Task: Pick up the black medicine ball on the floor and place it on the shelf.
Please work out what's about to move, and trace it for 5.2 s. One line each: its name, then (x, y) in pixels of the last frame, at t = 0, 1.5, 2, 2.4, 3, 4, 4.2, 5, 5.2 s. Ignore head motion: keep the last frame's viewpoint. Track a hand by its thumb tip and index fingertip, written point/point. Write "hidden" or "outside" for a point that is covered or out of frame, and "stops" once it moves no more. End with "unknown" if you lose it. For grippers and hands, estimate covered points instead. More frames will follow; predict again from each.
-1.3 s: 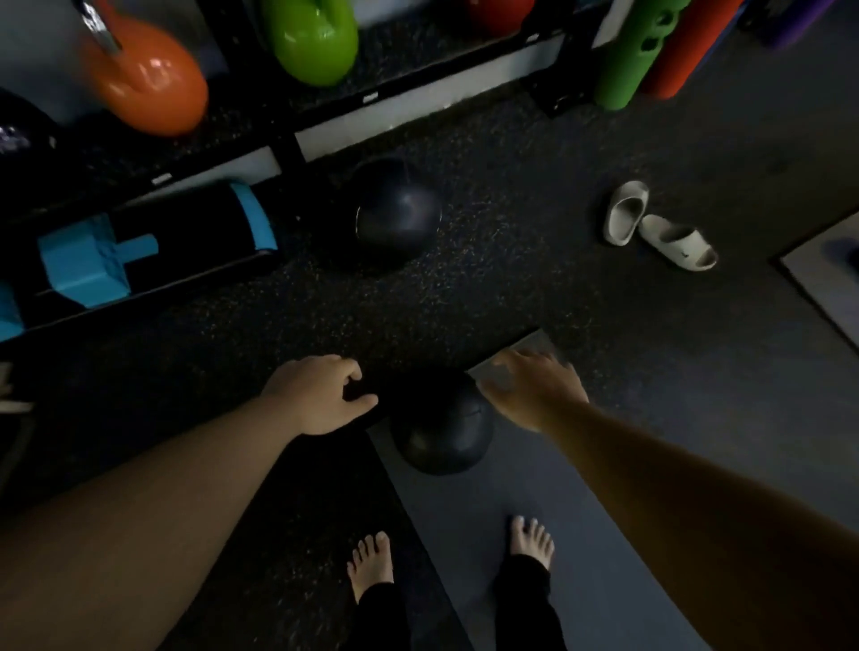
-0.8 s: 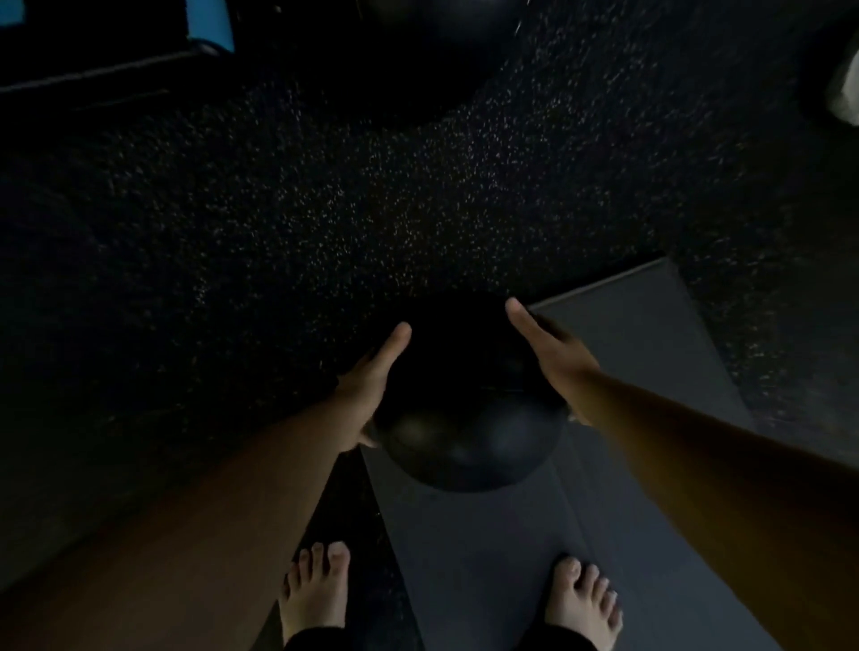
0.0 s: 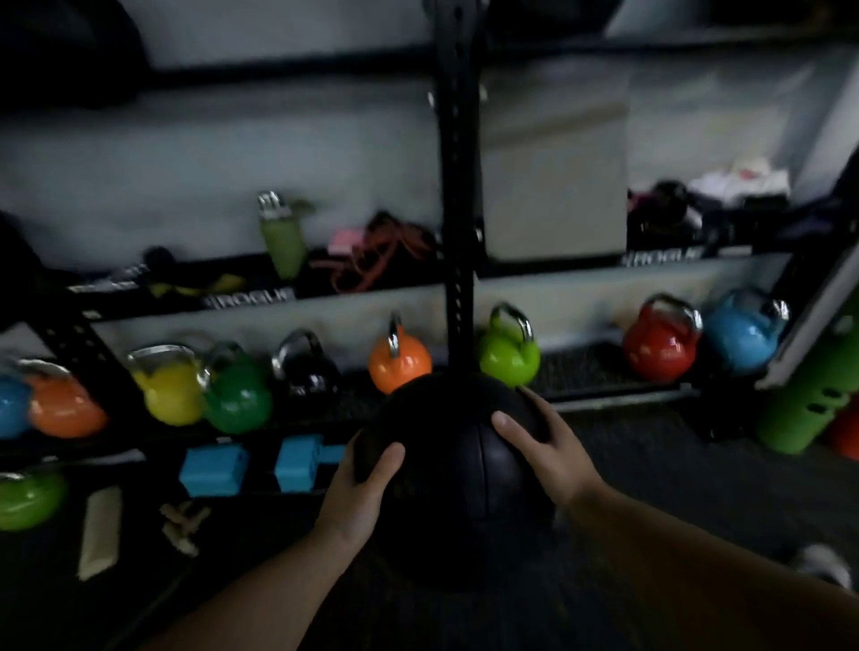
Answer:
small black medicine ball: (459, 479) outside (243, 37) (231, 29) (233, 21) stops
left hand: (398, 448)/(386, 430) outside outside outside (327, 108)/(322, 96) (502, 288)/(495, 265) (521, 321)/(511, 300) (523, 421)/(510, 420) (516, 444)/(504, 444)
right hand: (497, 419)/(512, 387) outside outside outside (466, 91)/(490, 72) (690, 309)/(735, 275) (688, 337)/(722, 320) (603, 446)/(614, 447) (579, 475)/(591, 476)

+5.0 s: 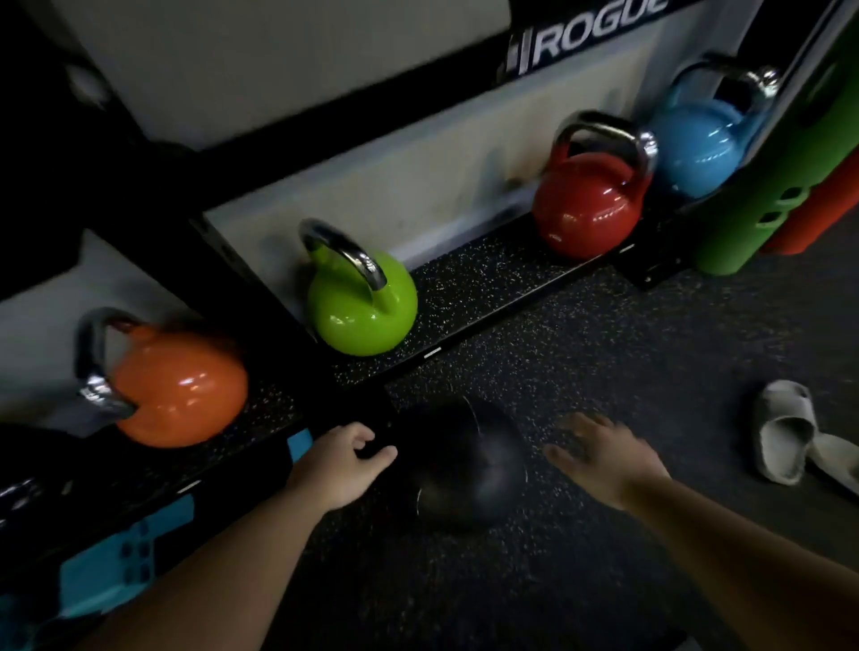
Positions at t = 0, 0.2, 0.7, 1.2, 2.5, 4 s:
black medicine ball with worn seams: (456, 463) (456, 463) (465, 465) (518, 456) hidden hidden
left hand: (397, 448)/(379, 440) (411, 440)/(396, 437) (420, 415)/(414, 423) (452, 406)/(431, 395) unknown
right hand: (544, 445)/(558, 420) (514, 454)/(529, 435) (488, 411)/(505, 407) (567, 399)/(584, 381) unknown

